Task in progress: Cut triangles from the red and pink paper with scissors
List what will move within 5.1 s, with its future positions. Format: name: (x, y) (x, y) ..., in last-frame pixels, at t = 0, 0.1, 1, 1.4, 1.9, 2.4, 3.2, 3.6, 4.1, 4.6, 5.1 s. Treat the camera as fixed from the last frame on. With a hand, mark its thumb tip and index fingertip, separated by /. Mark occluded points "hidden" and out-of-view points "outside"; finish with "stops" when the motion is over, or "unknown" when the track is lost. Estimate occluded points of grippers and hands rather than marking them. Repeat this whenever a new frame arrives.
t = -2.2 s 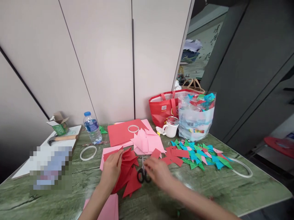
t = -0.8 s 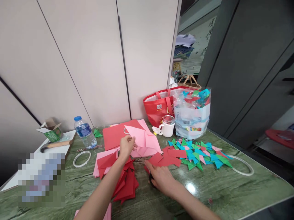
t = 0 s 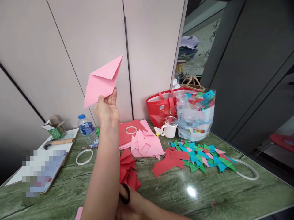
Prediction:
black-handled scissors: (124, 194) (120, 196) (151, 159) (143, 164) (142, 167) (142, 168) (143, 169) stops
folded pink paper: (103, 81) (99, 81) (137, 147) (123, 147) (121, 145) (124, 143) (132, 148) stops
left hand: (104, 96)/(102, 91) (99, 97)/(98, 92) (140, 154)/(137, 155) (131, 152)/(129, 154) (130, 152)/(125, 153) (128, 150)/(127, 152) (137, 154)/(135, 156) stops
right hand: (113, 181)/(100, 198) (106, 183)/(96, 200) (143, 156)/(149, 156) (136, 166)/(137, 154) (135, 172)/(135, 159) (136, 172)/(133, 162) (138, 174)/(134, 167) (138, 173)/(135, 167) (138, 174)/(135, 167) (138, 174)/(137, 170) (138, 174)/(135, 167)

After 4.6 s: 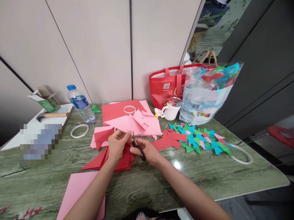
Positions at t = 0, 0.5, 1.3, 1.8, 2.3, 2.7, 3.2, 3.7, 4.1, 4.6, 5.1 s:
left hand: (132, 132)/(129, 135) (131, 132)/(130, 134) (131, 132)/(130, 133) (130, 132)/(129, 133) (131, 132)/(129, 132) (126, 129)/(125, 132) (129, 131)/(129, 137) stops

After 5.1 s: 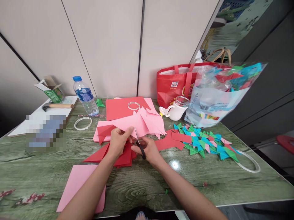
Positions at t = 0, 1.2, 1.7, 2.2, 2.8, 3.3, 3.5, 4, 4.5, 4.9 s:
folded pink paper: (131, 124) (129, 128) (128, 128) (128, 128) (123, 126) (125, 128) (126, 128) (130, 131) (130, 133) (130, 133)
left hand: (135, 129)/(133, 136) (134, 129)/(131, 144) (134, 129)/(131, 143) (132, 128)/(130, 140) (127, 125)/(125, 138) (129, 127)/(127, 133) (131, 129)/(130, 131) (135, 131)/(134, 135) (135, 133)/(134, 137) (135, 134)/(133, 138)

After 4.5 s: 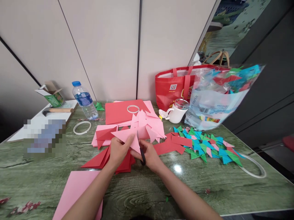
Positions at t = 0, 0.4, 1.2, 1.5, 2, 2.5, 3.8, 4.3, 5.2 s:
black-handled scissors: (142, 152) (141, 152) (141, 151) (141, 150) (140, 148) (150, 137) (154, 137) (150, 142) (137, 152)
folded pink paper: (128, 137) (128, 138) (128, 138) (128, 138) (128, 138) (100, 142) stops
folded pink paper: hidden hidden hidden hidden hidden (142, 130) (140, 129) (131, 129) (122, 126)
left hand: (134, 137)/(133, 141) (134, 138)/(132, 142) (134, 139)/(131, 145) (135, 139)/(131, 145) (135, 139)/(130, 146) (119, 127)/(122, 132) (132, 134)/(132, 134) (134, 135)/(136, 142) (128, 131)/(127, 139)
right hand: (129, 155)/(132, 148) (129, 156)/(131, 148) (128, 156)/(134, 151) (128, 155)/(133, 150) (130, 152)/(135, 150) (148, 137)/(148, 131) (145, 136)/(149, 133) (139, 141)/(144, 137) (129, 157)/(127, 150)

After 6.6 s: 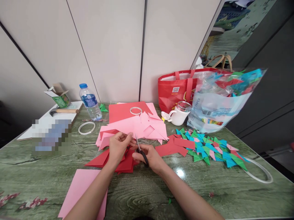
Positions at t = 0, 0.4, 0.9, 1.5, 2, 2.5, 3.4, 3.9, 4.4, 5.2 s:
folded pink paper: (127, 127) (127, 127) (127, 126) (130, 129) (130, 129) (130, 129) (131, 132) (131, 132) (131, 132) (128, 134)

